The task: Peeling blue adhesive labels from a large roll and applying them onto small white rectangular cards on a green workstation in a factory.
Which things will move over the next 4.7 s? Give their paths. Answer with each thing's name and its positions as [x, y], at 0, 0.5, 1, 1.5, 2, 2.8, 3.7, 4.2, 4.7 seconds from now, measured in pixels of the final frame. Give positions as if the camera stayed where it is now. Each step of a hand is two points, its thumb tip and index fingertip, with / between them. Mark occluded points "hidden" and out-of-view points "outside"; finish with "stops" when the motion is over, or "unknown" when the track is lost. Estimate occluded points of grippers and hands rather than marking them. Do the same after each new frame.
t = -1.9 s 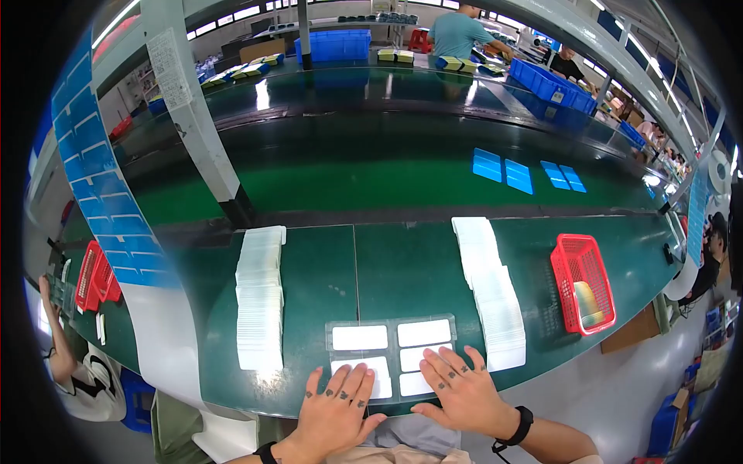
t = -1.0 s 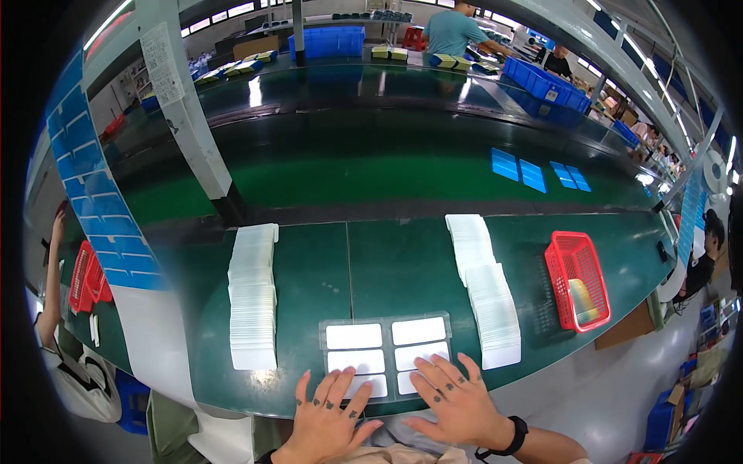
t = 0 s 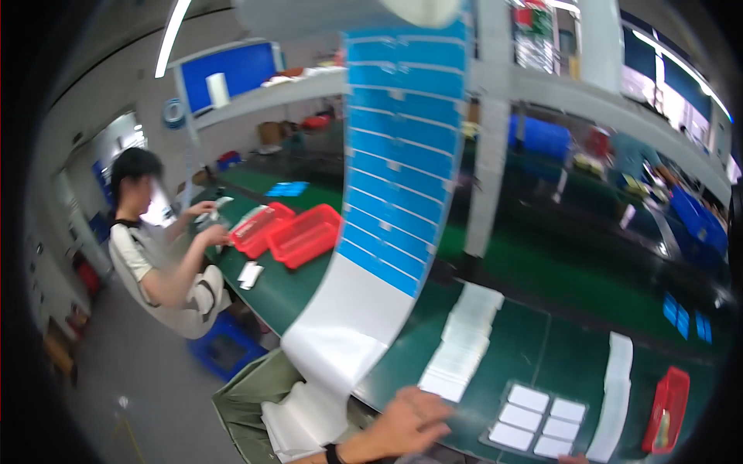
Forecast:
roll of blue labels with hanging backing strip: [392, 215] [393, 189] [305, 236] [334, 213] [380, 223] stops
blue adhesive label sheet: hidden hidden hidden [584, 441] outside [541, 420] [542, 422] [536, 424] [535, 425]
left hand: [444, 428]/[453, 405] [341, 305]/[337, 306] outside [251, 377]/[239, 358] [457, 454]/[473, 452] [482, 397]/[485, 390] [481, 433]/[482, 430] [472, 433]/[474, 433] [471, 432]/[473, 432]
right hand: outside/[562, 462] outside outside [634, 442]/[628, 447] outside [578, 421]/[574, 418] [578, 426]/[578, 415] [588, 420]/[590, 416] [578, 442]/[576, 445]

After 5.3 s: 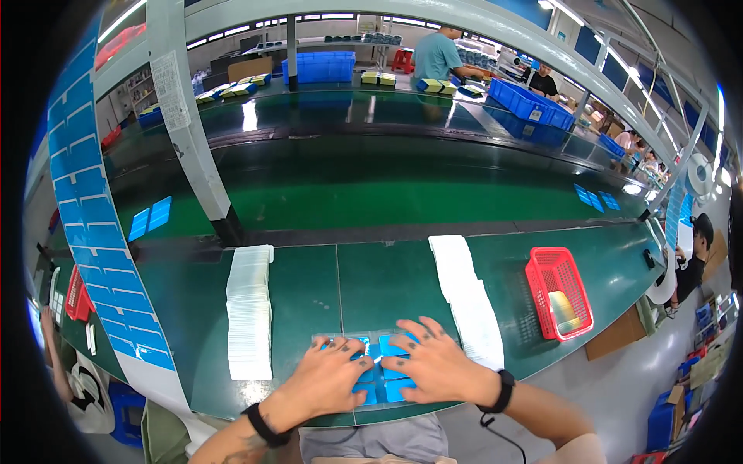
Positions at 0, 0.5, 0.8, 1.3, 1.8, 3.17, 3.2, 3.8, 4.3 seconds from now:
blue adhesive label sheet: [380, 370] [380, 370] [375, 369] [347, 288] [431, 204] stops
small white card: hidden hidden hidden hidden hidden [319, 383] [331, 385] [350, 395] [350, 395]
small white card: hidden hidden hidden hidden hidden [316, 380] [328, 382] [320, 353] [346, 373]
small white card: hidden hidden hidden hidden hidden [427, 369] [424, 372] [425, 349] [402, 367]
small white card: hidden hidden hidden hidden hidden [314, 378] [325, 379] [319, 351] [352, 355]
small white card: hidden hidden hidden hidden hidden [430, 367] [426, 371] [425, 346] [400, 348]
left hand: [363, 389]/[366, 368] [371, 387]/[372, 361] [341, 421]/[307, 366] [329, 410]/[298, 363] [246, 382]/[246, 361] [309, 380]/[315, 378] [328, 384]/[328, 381] [310, 354]/[317, 353] [344, 362]/[350, 354]
right hand: [403, 382]/[392, 362] [384, 385]/[379, 363] [424, 370]/[441, 372] [373, 235]/[399, 254] [488, 295]/[494, 293] [426, 374]/[425, 372] [420, 376]/[421, 372] [433, 341]/[428, 352] [400, 357]/[402, 351]

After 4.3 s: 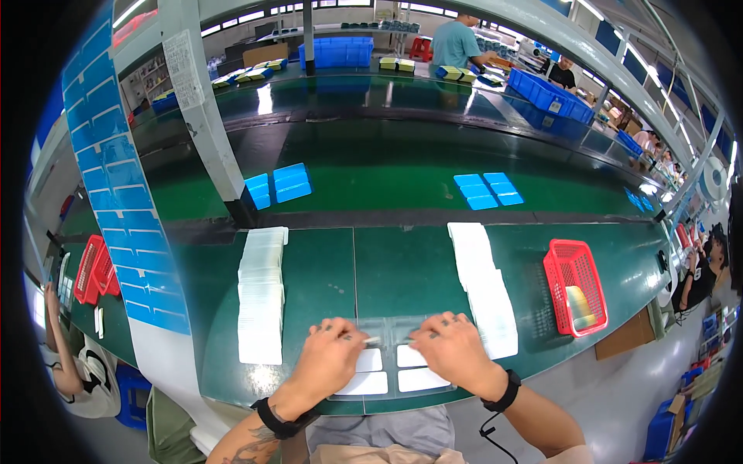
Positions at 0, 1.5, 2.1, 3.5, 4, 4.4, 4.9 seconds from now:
roll of blue labels with hanging backing strip: [128, 220] [128, 220] [128, 220] [86, 240] [124, 212] stops
blue adhesive label sheet: hidden hidden hidden [347, 438] [278, 457] [313, 442] [389, 353]
left hand: [358, 349]/[364, 340] [365, 419]/[360, 382] [361, 425]/[353, 389] [172, 449]/[154, 427] [304, 443]/[328, 429] [310, 428]/[328, 384] [311, 338]/[313, 331]
right hand: [416, 345]/[417, 339] [420, 417]/[429, 379] [430, 405]/[436, 381] outside/[440, 447] outside [375, 445]/[371, 440] [434, 349]/[429, 338]

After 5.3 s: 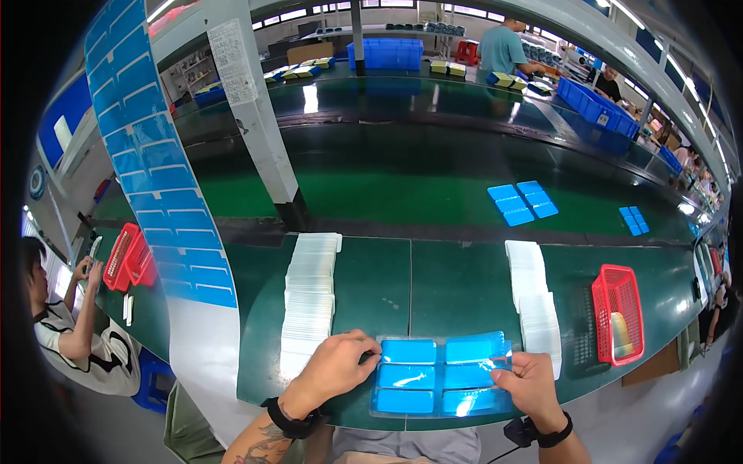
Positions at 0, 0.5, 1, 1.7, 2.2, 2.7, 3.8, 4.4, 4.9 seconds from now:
blue adhesive label sheet: [442, 375] [442, 376] [436, 377] [437, 376] [436, 375] [436, 375] [439, 367] [480, 176] [480, 176]
left hand: [378, 358]/[378, 350] [375, 392]/[374, 384] [364, 404]/[365, 404] [364, 403]/[366, 402] [401, 403]/[400, 389] [420, 394]/[423, 372] [396, 414]/[363, 359] [310, 364]/[314, 338] [296, 383]/[291, 362]
right hand: [492, 373]/[488, 361] [492, 371]/[489, 360] [506, 365]/[504, 362] [505, 381]/[505, 382] [480, 404]/[477, 389] [446, 394]/[444, 370] [488, 374]/[501, 387] [568, 186]/[582, 209] [538, 379]/[543, 363]

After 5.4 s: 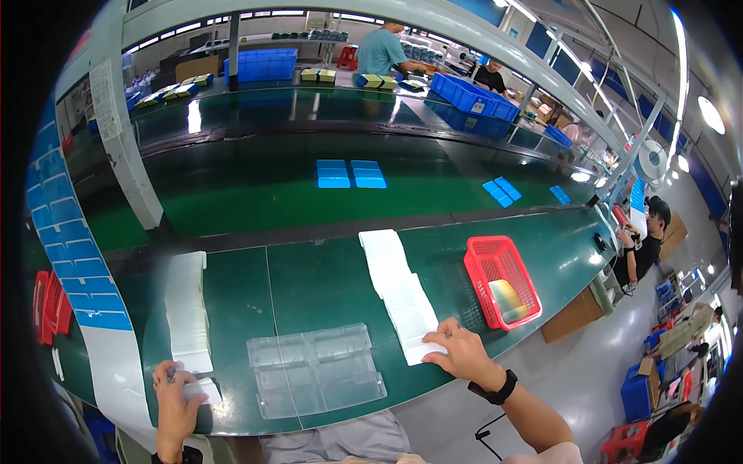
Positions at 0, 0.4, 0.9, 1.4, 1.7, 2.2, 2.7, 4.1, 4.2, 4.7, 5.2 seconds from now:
small white card: [202, 392] [212, 400] [300, 400] [291, 397] stops
small white card: [424, 353] [420, 367] [337, 394] [346, 388] stops
small white card: [201, 390] [212, 397] [301, 394] [291, 372] [284, 374] stops
small white card: [423, 350] [420, 365] [336, 389] [332, 369] [339, 366] stops
small white card: [200, 387] [212, 395] [300, 391] [289, 364] [285, 354] [287, 344] [284, 342] [276, 352] stops
small white card: [421, 348] [419, 362] [338, 385] [333, 359] [332, 345] stops
left hand: [201, 400]/[190, 386] [197, 388]/[217, 392] [288, 395]/[295, 388] [278, 367]/[277, 361] [275, 361]/[283, 354] [284, 347]/[293, 325] [278, 343]/[284, 312] [303, 410]/[289, 378] [304, 415]/[287, 383] [285, 432]/[273, 404] [98, 358]/[96, 358]
right hand: [426, 357]/[426, 341] [418, 353]/[408, 364] [357, 387]/[342, 381] [338, 360]/[342, 357] [341, 349]/[338, 343] [325, 342]/[325, 304] [327, 344]/[332, 305] [344, 413]/[349, 373] [345, 421]/[349, 382] [335, 428]/[340, 395] outside

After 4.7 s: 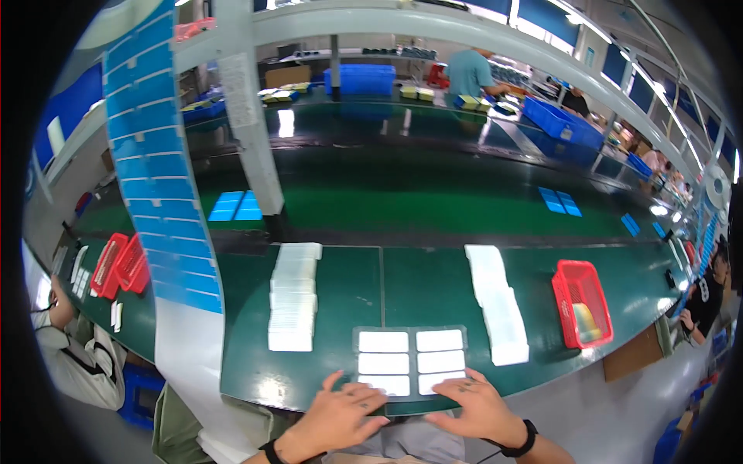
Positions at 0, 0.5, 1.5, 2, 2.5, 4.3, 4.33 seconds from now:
roll of blue labels with hanging backing strip: [165, 215] [177, 203] [146, 259] [173, 203] stops
blue adhesive label sheet: hidden [200, 274] [178, 370] [438, 458] [362, 447] [417, 365] [417, 365]
left hand: [376, 420]/[372, 392] [177, 321]/[175, 320] [196, 452]/[181, 430] [271, 457]/[318, 449] [326, 418]/[354, 403] [356, 395]/[356, 394] [356, 395]/[356, 394]
right hand: [427, 422]/[439, 392] [351, 463]/[343, 448] [236, 457]/[242, 450] outside [426, 463]/[427, 438] [484, 356]/[484, 347] [486, 350]/[488, 342]

